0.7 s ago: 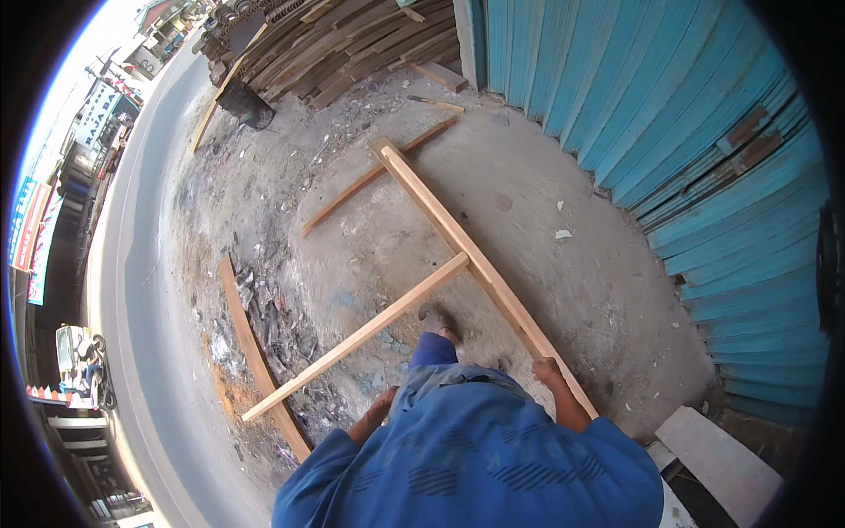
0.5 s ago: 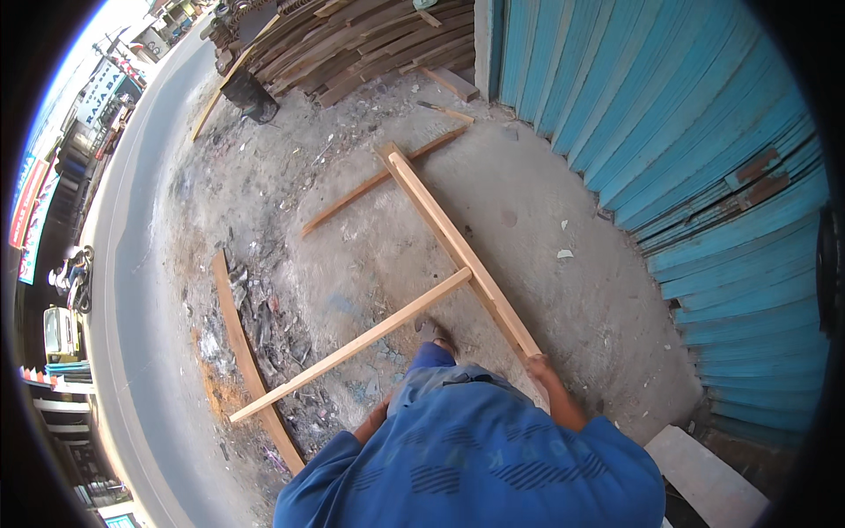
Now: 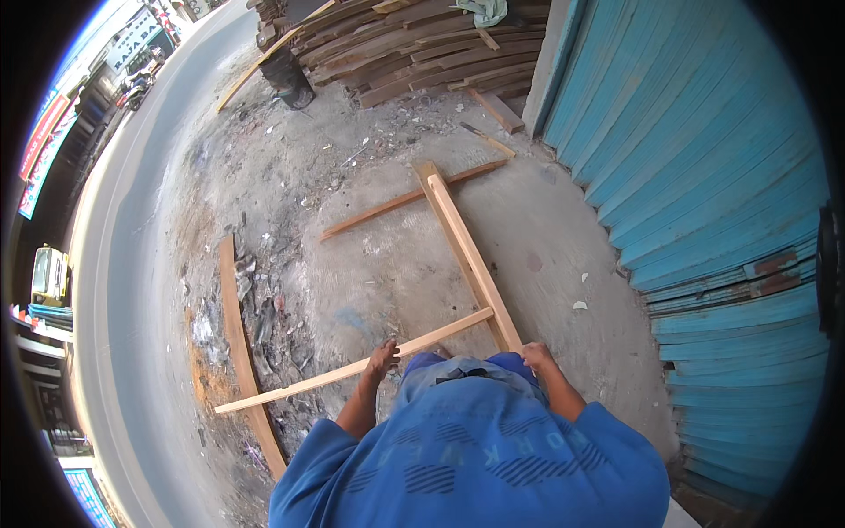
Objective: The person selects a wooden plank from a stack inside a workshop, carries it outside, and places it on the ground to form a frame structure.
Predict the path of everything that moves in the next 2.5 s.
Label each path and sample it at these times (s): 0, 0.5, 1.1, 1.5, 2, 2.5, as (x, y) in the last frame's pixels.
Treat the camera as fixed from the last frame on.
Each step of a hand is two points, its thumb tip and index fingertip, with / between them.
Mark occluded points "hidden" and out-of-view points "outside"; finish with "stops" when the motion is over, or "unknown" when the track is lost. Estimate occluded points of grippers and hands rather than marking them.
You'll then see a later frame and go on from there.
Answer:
left hand: (393, 341)/(395, 342) (414, 404)/(421, 407) (227, 380)/(309, 306) outside outside/(274, 521) (379, 269)/(372, 271)
right hand: (522, 349)/(520, 353) (508, 324)/(509, 329) (519, 342)/(520, 345) (495, 333)/(497, 338) (505, 325)/(507, 331) (511, 338)/(510, 340)

